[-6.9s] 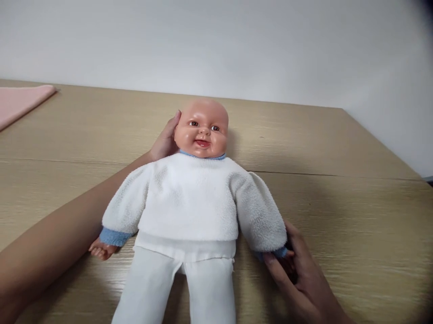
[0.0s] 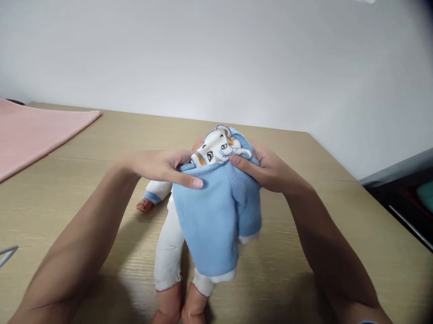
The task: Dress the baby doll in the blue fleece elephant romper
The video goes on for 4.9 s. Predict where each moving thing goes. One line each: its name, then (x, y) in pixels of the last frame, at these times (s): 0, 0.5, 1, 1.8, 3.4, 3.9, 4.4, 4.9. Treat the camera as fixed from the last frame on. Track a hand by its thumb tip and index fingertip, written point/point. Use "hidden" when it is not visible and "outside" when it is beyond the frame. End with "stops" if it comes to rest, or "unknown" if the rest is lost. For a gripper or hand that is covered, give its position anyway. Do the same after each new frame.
blue fleece elephant romper: (216, 200) (222, 188) (221, 187) (224, 170) (213, 243) (208, 287) (206, 278) (208, 255)
left hand: (206, 185)/(205, 180) (210, 168)/(219, 169) unknown
right hand: (229, 159)/(218, 146) (237, 179)/(215, 159) (233, 202)/(210, 181) (224, 170)/(215, 161) (215, 235)/(212, 229) (209, 280)/(198, 251) (212, 273)/(204, 248) (215, 249)/(211, 251)

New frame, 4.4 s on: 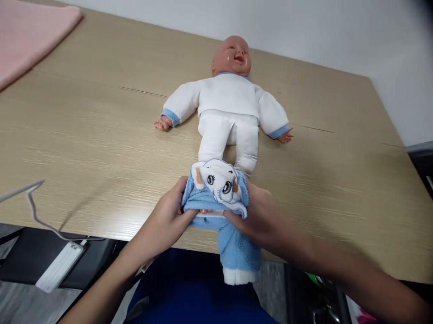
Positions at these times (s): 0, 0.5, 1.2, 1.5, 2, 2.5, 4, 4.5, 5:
blue fleece elephant romper: (220, 209) (225, 191) (223, 182) (230, 190) (246, 194) (253, 196) (256, 181) (256, 174) (267, 175)
left hand: (199, 204)/(202, 190) (206, 192)/(206, 191) (198, 176)/(189, 166) (193, 171)/(184, 167) (238, 185)/(244, 141) (261, 192)/(255, 177) (267, 187)/(254, 189) (259, 180)/(257, 178) (266, 190)/(260, 196)
right hand: (225, 205)/(219, 186) (232, 187)/(229, 188) (232, 186)/(226, 168) (265, 199)/(259, 190) (269, 195)/(265, 190) (273, 220)/(261, 200) (308, 213)/(250, 182) (290, 181)/(262, 181) unknown

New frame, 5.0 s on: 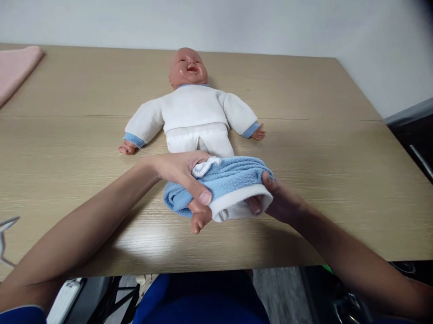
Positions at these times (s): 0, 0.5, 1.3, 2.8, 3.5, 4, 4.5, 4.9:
blue fleece elephant romper: (222, 184) (224, 186) (217, 199) (221, 194) (221, 184) (224, 173) (226, 179) (224, 179)
left hand: (215, 204)/(221, 208) (215, 202)/(214, 200) (216, 206)/(220, 193) (222, 207)/(220, 191) (234, 198)/(211, 184) (232, 180)/(229, 167) (232, 183)/(231, 171) (217, 185)/(211, 167)

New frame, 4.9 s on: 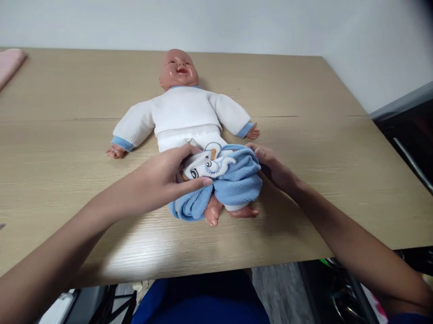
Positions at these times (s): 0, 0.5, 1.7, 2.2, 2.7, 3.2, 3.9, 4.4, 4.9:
blue fleece elephant romper: (216, 178) (200, 182) (189, 155) (192, 154) (194, 144) (196, 154) (195, 159) (193, 163) (195, 158)
left hand: (209, 185)/(203, 167) (174, 187)/(176, 179) (163, 135)/(162, 134) (160, 145)/(170, 134) (155, 143)/(163, 136) (156, 144)/(164, 141) (145, 150)/(158, 136) (149, 141)/(160, 145) (154, 140)/(151, 145)
right hand: (248, 150)/(244, 160) (213, 163)/(220, 159) (210, 123)/(216, 127) (216, 132)/(218, 132) (227, 129)/(215, 132) (226, 129)/(223, 145) (224, 128)/(226, 135) (220, 128)/(223, 135) (202, 115)/(207, 122)

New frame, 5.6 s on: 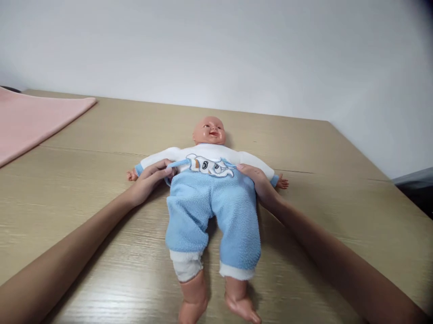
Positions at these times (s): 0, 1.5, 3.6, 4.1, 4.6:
blue fleece elephant romper: (213, 202) (201, 191) (219, 210) (220, 213) (222, 216)
left hand: (173, 168)/(170, 177) (175, 161)/(178, 161) unknown
right hand: (236, 165)/(236, 174) (170, 162)/(168, 161) (186, 149)/(192, 153) (194, 147)/(200, 149) (197, 149)/(194, 155)

